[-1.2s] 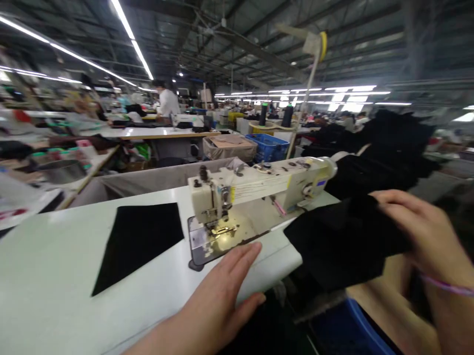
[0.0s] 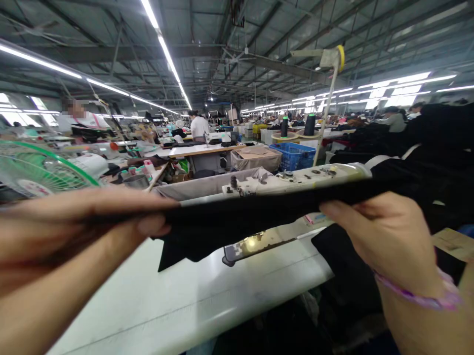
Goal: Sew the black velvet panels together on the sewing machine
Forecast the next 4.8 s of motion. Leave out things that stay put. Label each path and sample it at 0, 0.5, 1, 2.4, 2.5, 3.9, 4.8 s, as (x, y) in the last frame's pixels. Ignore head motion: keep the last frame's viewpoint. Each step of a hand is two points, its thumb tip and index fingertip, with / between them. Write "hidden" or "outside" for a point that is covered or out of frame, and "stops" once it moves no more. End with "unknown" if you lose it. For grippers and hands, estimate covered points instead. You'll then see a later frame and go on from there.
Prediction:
black velvet panel: (241, 219) (234, 290) (224, 278) (228, 278) (226, 279) (199, 277) (220, 281)
right hand: (317, 204)/(317, 211) (274, 287)/(273, 295) (248, 247)/(247, 247) (276, 249)/(279, 245) (275, 248)/(278, 245) (253, 316)/(254, 302) (267, 300)/(255, 303)

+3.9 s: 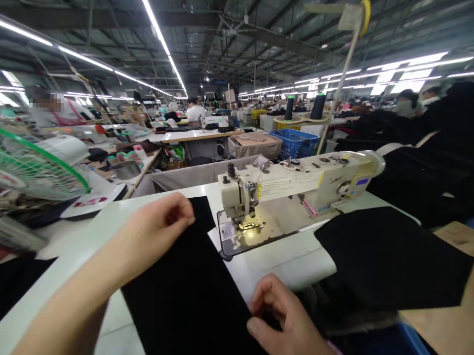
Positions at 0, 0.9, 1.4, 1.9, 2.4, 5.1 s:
black velvet panel: (185, 296) (215, 284) (211, 263) (209, 238) (205, 216) (181, 221)
left hand: (190, 225)/(182, 222) (231, 227)/(230, 224) (242, 285)/(249, 283) (235, 269)/(247, 262) (231, 239)/(239, 235) unknown
right hand: (252, 326)/(253, 311) (267, 301)/(254, 305) (265, 299)/(251, 301) (252, 263)/(244, 263) (243, 236)/(240, 238) (395, 297)/(394, 299)

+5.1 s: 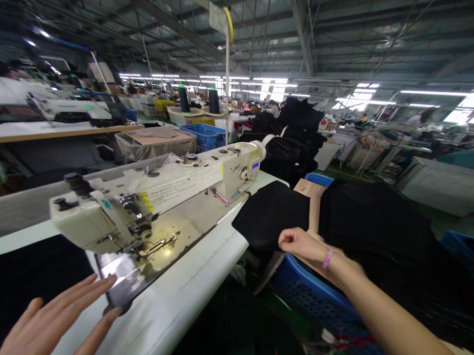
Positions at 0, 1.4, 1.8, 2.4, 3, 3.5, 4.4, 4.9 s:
black velvet panel: (270, 217) (174, 316) (32, 202) outside (133, 332) outside outside outside

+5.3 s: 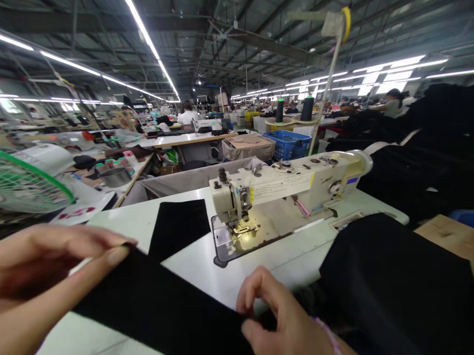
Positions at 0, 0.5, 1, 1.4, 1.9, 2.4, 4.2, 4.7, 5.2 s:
black velvet panel: (159, 311) (206, 312) (209, 295) (207, 287) (201, 253) (197, 226) (174, 233) stops
black velvet panel: (393, 281) (393, 281) (393, 281) (393, 281) (393, 281) (393, 281) (255, 277) (197, 198) (232, 297)
right hand: (247, 327)/(247, 311) (260, 322)/(248, 325) (263, 306)/(250, 312) (264, 307)/(248, 310) (250, 278)/(239, 278) (239, 244)/(238, 247) (304, 253)/(271, 237) (348, 182)/(350, 172) (270, 283)/(275, 293)

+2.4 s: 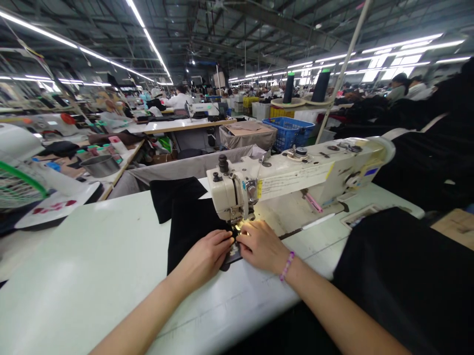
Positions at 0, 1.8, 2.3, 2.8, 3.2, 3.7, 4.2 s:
black velvet panel: (193, 225) (164, 233) stops
black velvet panel: (404, 276) (262, 317) (183, 198) (234, 320) (225, 290) (231, 309) (233, 323)
left hand: (229, 248)/(240, 245) (241, 305)/(232, 256) unknown
right hand: (242, 243)/(240, 246) (363, 289)/(292, 246) unknown

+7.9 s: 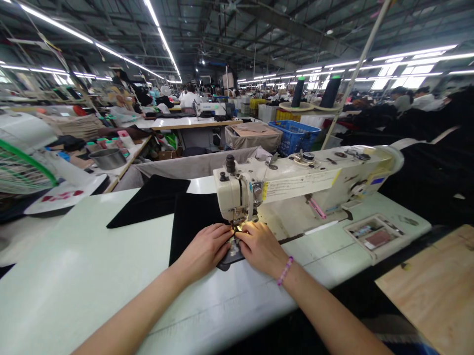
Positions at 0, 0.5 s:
left hand: (231, 244)/(238, 236) (226, 239)/(224, 222)
right hand: (241, 242)/(236, 241) (246, 270)/(237, 261)

